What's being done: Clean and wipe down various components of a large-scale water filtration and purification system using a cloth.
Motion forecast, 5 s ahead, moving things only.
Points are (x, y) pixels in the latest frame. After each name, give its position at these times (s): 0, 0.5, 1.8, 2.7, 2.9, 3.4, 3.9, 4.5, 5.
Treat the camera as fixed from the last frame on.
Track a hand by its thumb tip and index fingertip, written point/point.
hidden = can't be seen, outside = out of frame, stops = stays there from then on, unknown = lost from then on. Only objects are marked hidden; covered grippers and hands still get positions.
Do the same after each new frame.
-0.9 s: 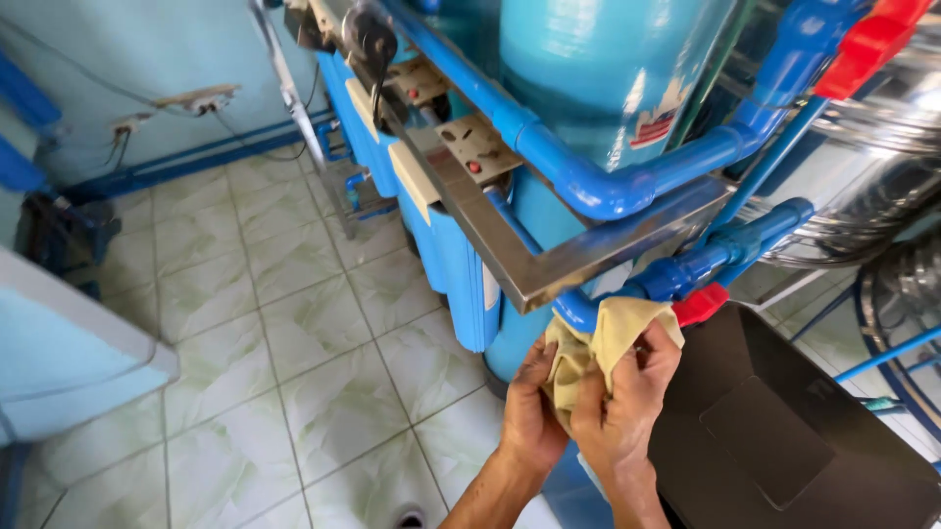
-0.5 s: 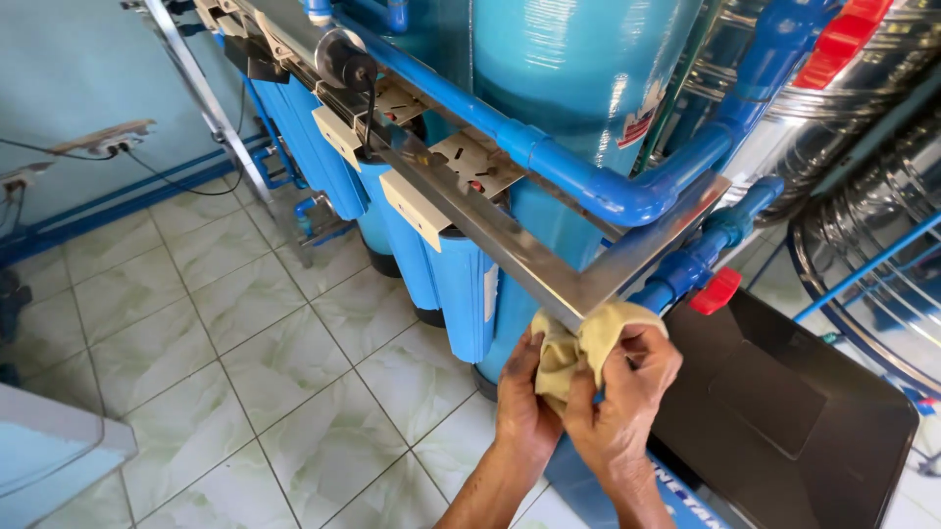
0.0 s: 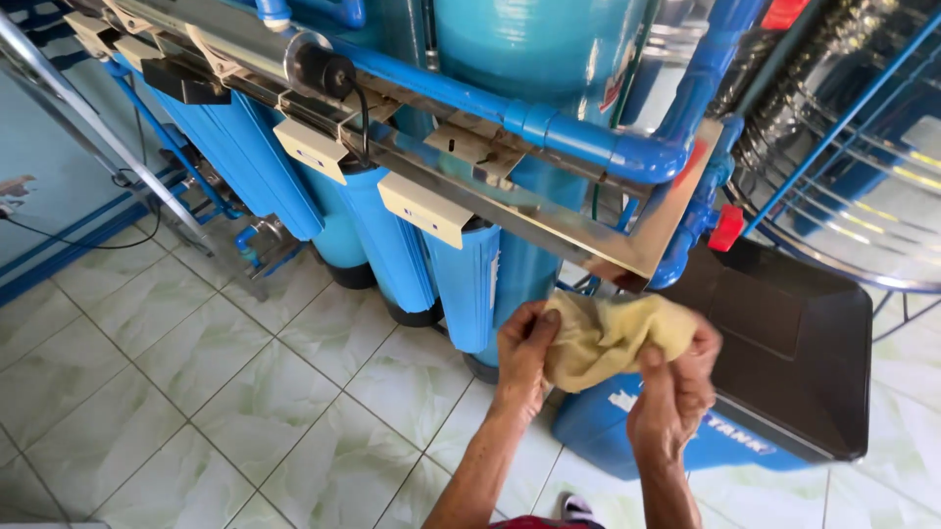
yellow cleaning cloth: (615, 338) (604, 374) (529, 285) (576, 324) (583, 355) (642, 342) (607, 313) (601, 316) (633, 329)
left hand: (551, 315)/(556, 309) (579, 351)/(583, 336) (575, 298)/(574, 287) (602, 334)/(605, 320) (581, 318)/(567, 309) (639, 381)/(607, 348) (610, 328)/(599, 313) (618, 318)/(609, 297) (624, 326)/(617, 306)
right hand: (644, 351)/(651, 324) (624, 347)/(612, 335) (599, 359)/(594, 352) (621, 359)/(604, 346) (613, 372)/(597, 372) (616, 299)/(600, 301) (597, 256)/(582, 239) (601, 242)/(586, 232) (624, 267)/(616, 250)

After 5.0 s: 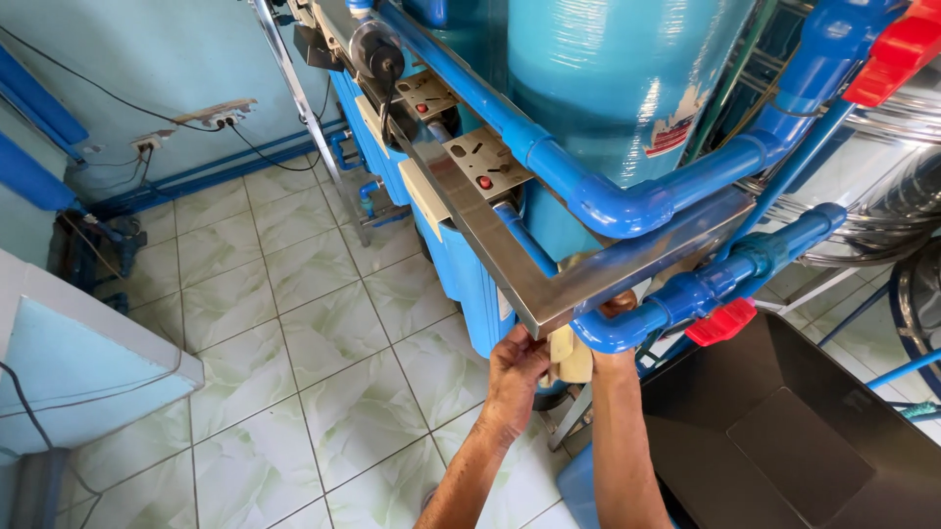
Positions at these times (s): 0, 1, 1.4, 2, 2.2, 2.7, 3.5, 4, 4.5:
yellow cleaning cloth: (568, 353) (538, 379) (459, 331) (436, 301) (439, 291) (476, 293) (518, 236) (499, 217) (496, 226)
left hand: (552, 343)/(556, 322) (528, 362)/(544, 358) (455, 316)/(483, 319) (420, 308)/(447, 303) (428, 314)/(450, 305) (432, 306)/(441, 302) (523, 271)/(523, 252) (518, 256)/(502, 232) (504, 262)/(496, 239)
right hand: (589, 291)/(590, 273) (558, 345)/(565, 316) (466, 318)/(489, 282) (459, 281)/(473, 244) (465, 266)/(478, 228) (560, 324)/(554, 300) (559, 269)/(558, 239) (508, 232)/(518, 192) (516, 240)/(528, 205)

